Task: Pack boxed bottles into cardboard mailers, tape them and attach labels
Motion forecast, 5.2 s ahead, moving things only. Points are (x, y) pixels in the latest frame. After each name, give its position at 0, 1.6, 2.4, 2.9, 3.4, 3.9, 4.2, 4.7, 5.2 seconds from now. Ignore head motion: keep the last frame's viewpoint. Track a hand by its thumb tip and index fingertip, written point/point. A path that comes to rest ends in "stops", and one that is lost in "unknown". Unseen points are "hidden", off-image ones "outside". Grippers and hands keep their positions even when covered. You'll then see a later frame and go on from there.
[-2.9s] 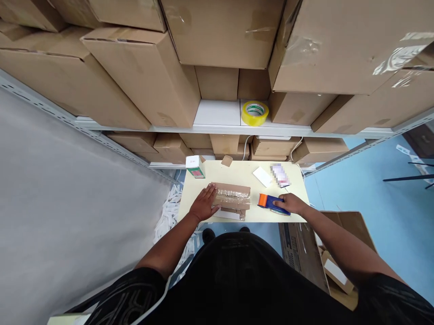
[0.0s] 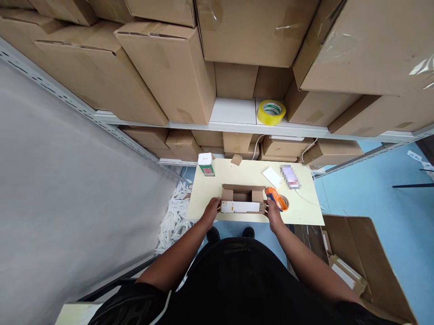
small brown cardboard mailer box: (243, 200) (246, 206) (212, 267) outside outside outside outside outside outside
left hand: (220, 199)/(221, 202) (227, 218)/(226, 207) (194, 324)/(187, 298) outside unknown

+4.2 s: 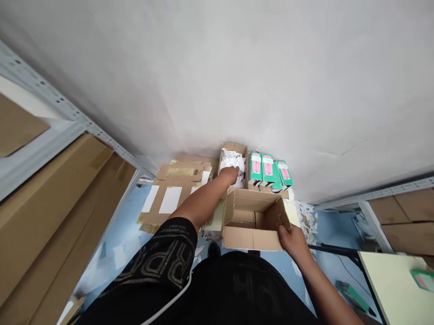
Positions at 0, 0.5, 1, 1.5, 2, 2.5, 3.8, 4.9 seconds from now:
small brown cardboard mailer box: (254, 219) (252, 218) (259, 221) (339, 257) outside hidden outside outside
green and pink bottle carton: (424, 280) (424, 280) (424, 280) (424, 280) (424, 280) outside (409, 298) (389, 288)
crumpled white paper wad: hidden (236, 165) (264, 216) (330, 248) (427, 303) hidden hidden hidden
left hand: (235, 183)/(237, 174) (232, 169)/(233, 165) (261, 214)/(269, 210) (353, 244)/(356, 238) (428, 281)/(422, 274) outside outside outside
right hand: (279, 223)/(276, 230) (277, 223)/(274, 228) (286, 231)/(283, 237) (377, 290)/(365, 290) outside unknown

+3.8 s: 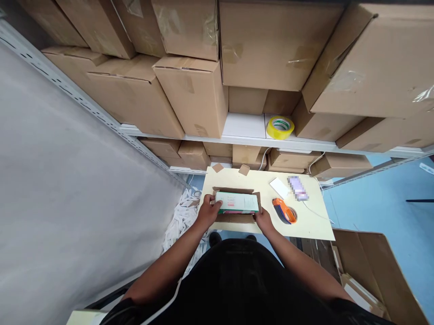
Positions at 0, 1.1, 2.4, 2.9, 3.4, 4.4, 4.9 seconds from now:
small brown cardboard mailer box: (236, 206) (232, 207) (227, 207) (216, 235) outside outside outside
green and pink bottle carton: (237, 202) (235, 204) (230, 205) (217, 225) (184, 306) outside outside
left hand: (220, 201)/(215, 201) (219, 201)/(216, 199) (206, 211)/(211, 215) (199, 264)/(207, 262) outside unknown
right hand: (256, 210)/(253, 213) (254, 209)/(252, 215) (247, 207)/(248, 211) (233, 216)/(237, 220) unknown

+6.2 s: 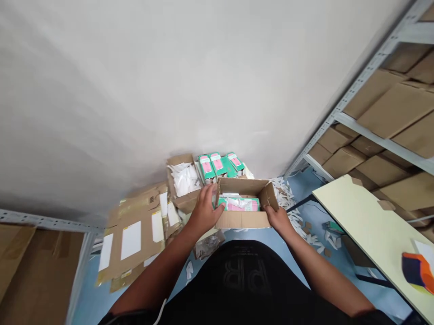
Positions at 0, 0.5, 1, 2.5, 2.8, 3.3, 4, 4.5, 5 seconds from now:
small brown cardboard mailer box: (244, 203) (321, 214) (354, 210) (381, 201) (378, 202) (379, 203) (382, 195) (381, 199) (371, 202)
orange and blue tape dispenser: (418, 272) (418, 272) (418, 272) (418, 272) (418, 272) (409, 256) (386, 199) (386, 197) (392, 201)
green and pink bottle carton: (239, 204) (324, 214) (353, 209) hidden hidden hidden hidden hidden hidden
white packing paper strips: (234, 200) (321, 208) (352, 204) hidden hidden hidden hidden hidden hidden
left hand: (223, 203)/(220, 186) (309, 203)/(303, 196) (342, 192)/(338, 191) (379, 181)/(376, 180) (372, 187)/(371, 189) (372, 192)/(373, 193) (388, 182)/(381, 188) (377, 186)/(372, 188) (357, 185)/(356, 188)
right hand: (266, 205)/(264, 210) (349, 228)/(342, 233) (381, 229)/(370, 230) (397, 215)/(403, 218) (401, 219)/(402, 223) (415, 253)/(415, 259) (398, 195)/(397, 202) (397, 193)/(396, 203) (397, 197)/(401, 208)

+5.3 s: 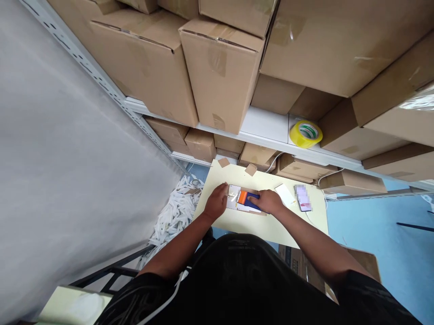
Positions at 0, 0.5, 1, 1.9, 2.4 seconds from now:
small brown cardboard mailer box: (244, 200) (247, 199) (249, 198) (247, 202) (247, 191)
orange and blue tape dispenser: (250, 200) (274, 201) (281, 206) (279, 206) (276, 206)
left hand: (227, 195)/(229, 185) (237, 208)/(237, 190) (239, 207)/(238, 189) (233, 194)/(231, 187) (229, 201)/(228, 188)
right hand: (249, 197)/(256, 198) (271, 197)/(280, 204) (273, 202)/(283, 205) (268, 205)/(264, 202) (270, 210)/(274, 206)

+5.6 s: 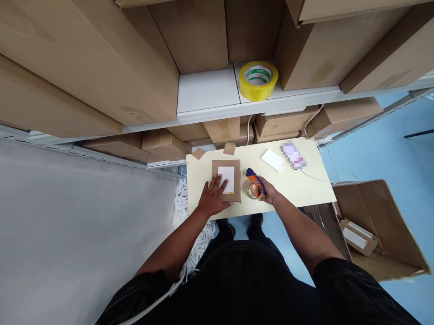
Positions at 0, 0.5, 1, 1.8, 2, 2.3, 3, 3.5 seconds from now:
small brown cardboard mailer box: (227, 181) (227, 178) (220, 182) (223, 186) (223, 183) (224, 180) (215, 184) (218, 184)
orange and blue tape dispenser: (255, 185) (254, 185) (254, 186) (246, 188) (246, 183) (259, 215) (254, 197) (232, 224)
left hand: (232, 204)/(227, 180) (240, 200)/(228, 179) (228, 198)/(225, 178) (230, 211)/(227, 186) (233, 205)/(225, 181) (237, 201)/(226, 179) (227, 198)/(222, 179) (229, 200)/(224, 180)

